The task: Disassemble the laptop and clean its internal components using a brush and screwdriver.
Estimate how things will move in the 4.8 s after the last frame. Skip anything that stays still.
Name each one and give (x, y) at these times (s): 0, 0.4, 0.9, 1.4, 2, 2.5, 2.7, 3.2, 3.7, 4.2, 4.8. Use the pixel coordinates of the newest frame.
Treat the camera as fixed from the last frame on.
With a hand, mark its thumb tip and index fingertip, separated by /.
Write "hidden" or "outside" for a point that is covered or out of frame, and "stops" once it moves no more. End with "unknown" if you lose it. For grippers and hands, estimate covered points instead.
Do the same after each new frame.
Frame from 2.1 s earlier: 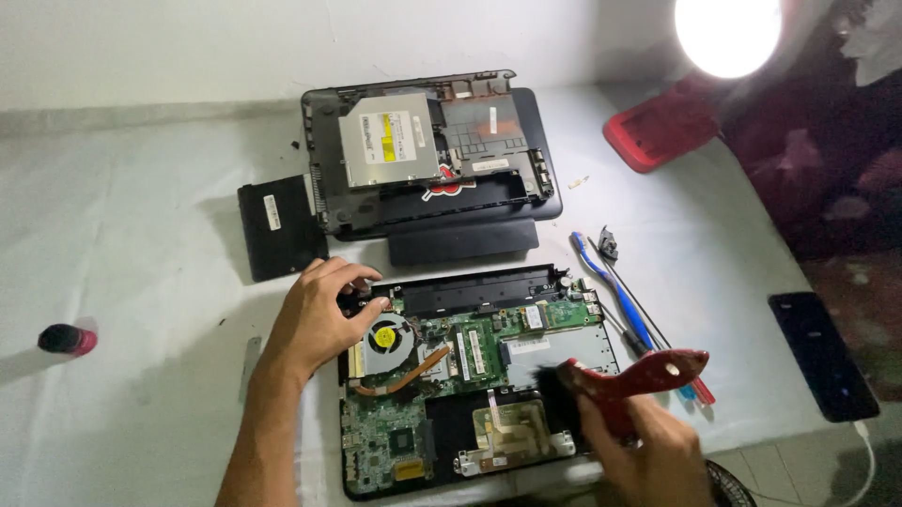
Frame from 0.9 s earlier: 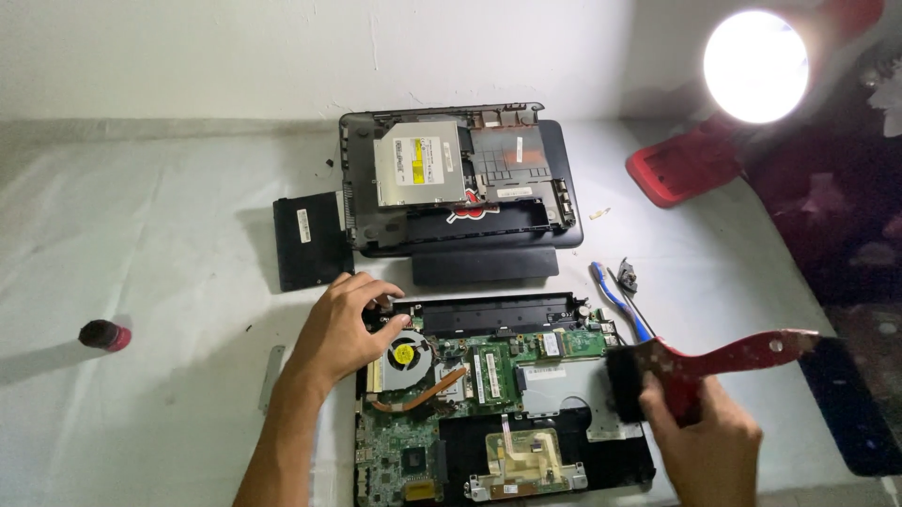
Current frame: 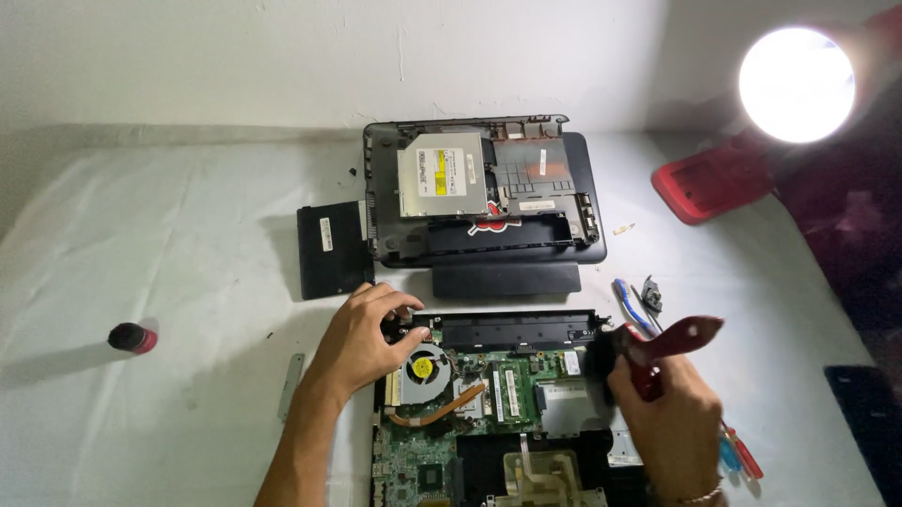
red-handled paintbrush: (645, 358) (584, 343) (575, 375) (743, 402) (676, 387) (653, 391) stops
left hand: (425, 336)/(421, 313) (425, 335)/(421, 310) (425, 336)/(421, 311) (435, 334)/(438, 311) (506, 374)/(509, 332) (498, 360)/(490, 359) (498, 363)/(490, 363) (501, 356)/(491, 358) (499, 357)/(489, 362) (516, 432)/(510, 354) (525, 445)/(530, 374)
right hand: (622, 362)/(633, 363) (558, 356)/(564, 349) (545, 395)/(556, 409) (716, 409)/(730, 406) (695, 387)/(681, 377) (648, 396)/(651, 375) (533, 456)/(521, 421) (504, 477)/(497, 437) (501, 486)/(497, 442) (525, 468)/(526, 438) (540, 449)/(541, 434)

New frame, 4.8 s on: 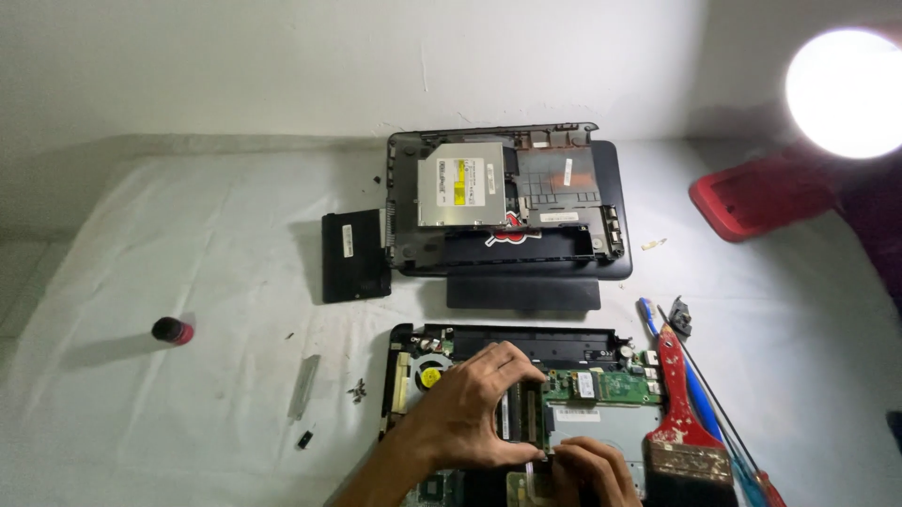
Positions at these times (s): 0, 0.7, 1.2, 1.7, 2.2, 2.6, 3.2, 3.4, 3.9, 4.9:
red-handled paintbrush: (682, 425) (682, 425) (682, 425) (682, 425) (682, 425) (682, 425) (682, 425) (682, 425) (682, 425) (707, 412)
green RAM module: (528, 413) (273, 391) (310, 371) (320, 375) stops
green RAM module: hidden (527, 397) (527, 397) (527, 397) (527, 397) (527, 397) (527, 397) (526, 389) (542, 387) (513, 353)
left hand: (534, 455)/(544, 383) (301, 419)/(273, 353) (309, 410)/(327, 334) (527, 362)/(523, 348) (533, 361)/(521, 356) (529, 359)/(521, 363) (531, 362)/(524, 359) (537, 414)/(531, 357) (546, 428)/(546, 353) (488, 389)/(512, 325)
right hand: (555, 461)/(556, 446) (549, 462)/(546, 450) (551, 447)/(541, 431) (533, 457)/(530, 435) (532, 460)/(529, 442) (524, 477)/(526, 445) (533, 466)/(528, 449) (538, 476)/(543, 449) (565, 489)/(563, 443) (705, 408)/(722, 395)

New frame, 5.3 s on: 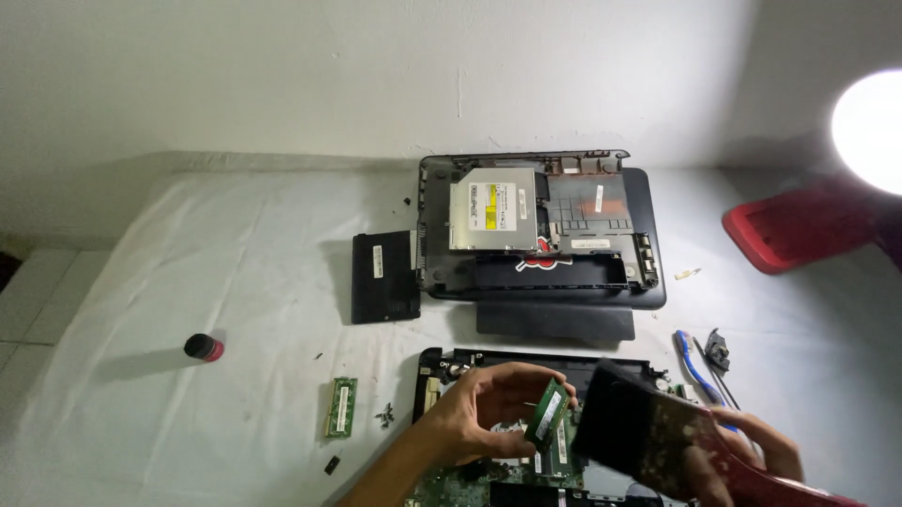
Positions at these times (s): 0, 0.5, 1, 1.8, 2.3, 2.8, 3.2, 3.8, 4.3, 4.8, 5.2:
red-handled paintbrush: (712, 453) (692, 438) (656, 500) (678, 447) (672, 450) (681, 445) (680, 451) (687, 464) (718, 461) (665, 447) (673, 455)
green RAM module: (548, 414) (548, 428) (542, 412) (537, 417) (540, 416) (542, 416) (544, 415) (547, 414) (529, 387) (549, 384) (546, 399)
left hand: (529, 453)/(561, 382) (541, 459)/(569, 390) (533, 440)/(571, 386) (530, 420)/(563, 394) (536, 424)/(563, 401) (544, 420)/(567, 405) (552, 428)/(573, 406) (542, 417)/(573, 393) (544, 412)/(550, 367) (534, 377)/(568, 363) (539, 392)/(572, 357)
right hand: (701, 459)/(721, 416) (656, 435)/(666, 393) (630, 433)/(642, 470) (641, 447)/(656, 409) (637, 441)/(644, 405) (642, 432)/(640, 394) (646, 442)/(657, 398) (650, 439)/(654, 406) (682, 445)/(689, 405) (632, 431)/(645, 399) (644, 441)/(652, 399)

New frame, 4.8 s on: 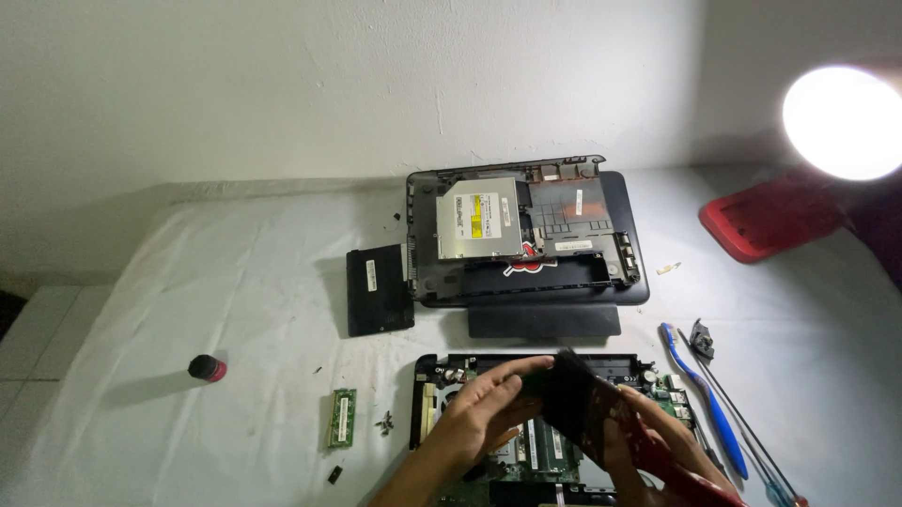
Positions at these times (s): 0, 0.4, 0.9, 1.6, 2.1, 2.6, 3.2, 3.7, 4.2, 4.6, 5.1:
red-handled paintbrush: (640, 437) (650, 445) (652, 429) (647, 428) (667, 429) (659, 427) (626, 467) (645, 463) (639, 466) (649, 435) (668, 435)
green RAM module: (534, 384) (529, 398) hidden hidden (536, 402) (533, 398) (543, 395) (525, 400) (528, 396) (531, 394) (535, 390)
left hand: (516, 378)/(550, 363) (514, 389)/(553, 356) (519, 402)/(553, 366) (520, 398)/(552, 364) (513, 399)/(555, 367) (514, 392)/(551, 361) (520, 394)/(554, 363) (507, 392)/(551, 361) (518, 394)/(557, 363) (518, 388)/(557, 356) (510, 389)/(549, 356)
right hand: (611, 424)/(622, 392) (626, 434)/(631, 392) (616, 420)/(622, 388) (612, 421)/(619, 386) (631, 418)/(636, 388) (626, 417)/(628, 383) (605, 437)/(611, 404) (625, 429)/(621, 397) (612, 433)/(593, 406) (616, 423)/(619, 396) (635, 426)/(635, 394)

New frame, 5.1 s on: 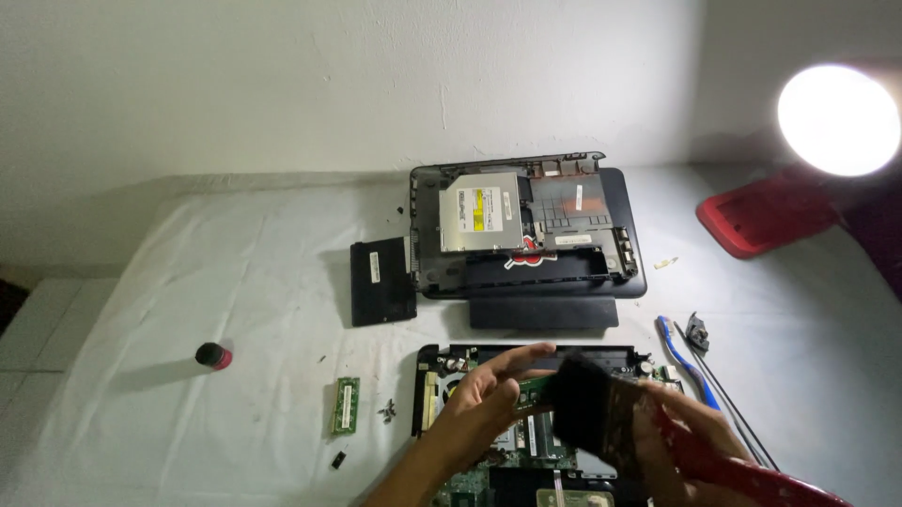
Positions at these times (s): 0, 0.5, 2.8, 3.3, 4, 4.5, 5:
red-handled paintbrush: (668, 434) (646, 435) hidden hidden (626, 470) (612, 493) (647, 468)
green RAM module: (345, 404) (345, 404) (345, 404) (319, 409) (527, 434) (516, 429) hidden
green RAM module: (536, 390) hidden (355, 355) (380, 363) stops
left hand: (512, 387)/(550, 355) (519, 390)/(555, 355) (370, 373)/(355, 314) (332, 414)/(313, 396) (511, 431)/(538, 390) (508, 439)/(533, 395) (533, 456)/(553, 411)
right hand: (636, 425)/(636, 394) (613, 425)/(605, 392) unknown

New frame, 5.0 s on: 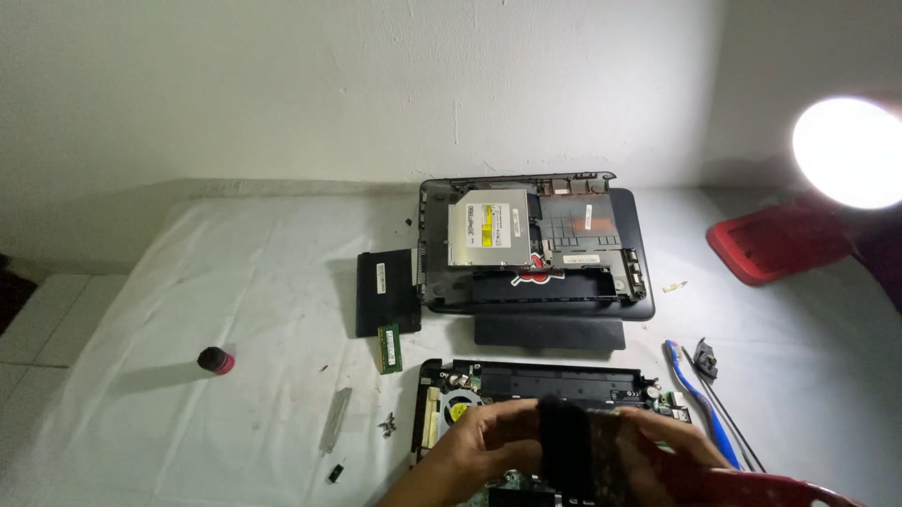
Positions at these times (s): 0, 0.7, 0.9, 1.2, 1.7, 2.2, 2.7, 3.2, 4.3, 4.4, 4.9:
red-handled paintbrush: (651, 462) (622, 457) (634, 452) (617, 462) (656, 453) (635, 466) (673, 431) (665, 436) (653, 435) (660, 436) (639, 458)
green RAM module: hidden hidden hidden (552, 393) (547, 390) (541, 387) hidden hidden hidden hidden (471, 343)
left hand: (540, 445)/(560, 405) (528, 405)/(549, 379) (531, 403)/(552, 368) (535, 403)/(557, 372) (540, 398)/(556, 390) (534, 412)/(544, 364) (547, 417)/(557, 376) (547, 418)/(560, 380) (540, 418)/(560, 380) (538, 415)/(559, 372) (472, 369)/(468, 323)
right hand: (618, 440)/(620, 413) (603, 456)/(590, 410) (630, 443)/(621, 405) (597, 442)/(596, 418) (636, 432)/(649, 404) (611, 460)/(610, 421) (639, 406)/(647, 387) (639, 413)/(644, 391) (605, 429)/(606, 408) (614, 426)/(618, 402) (614, 435)/(615, 405)

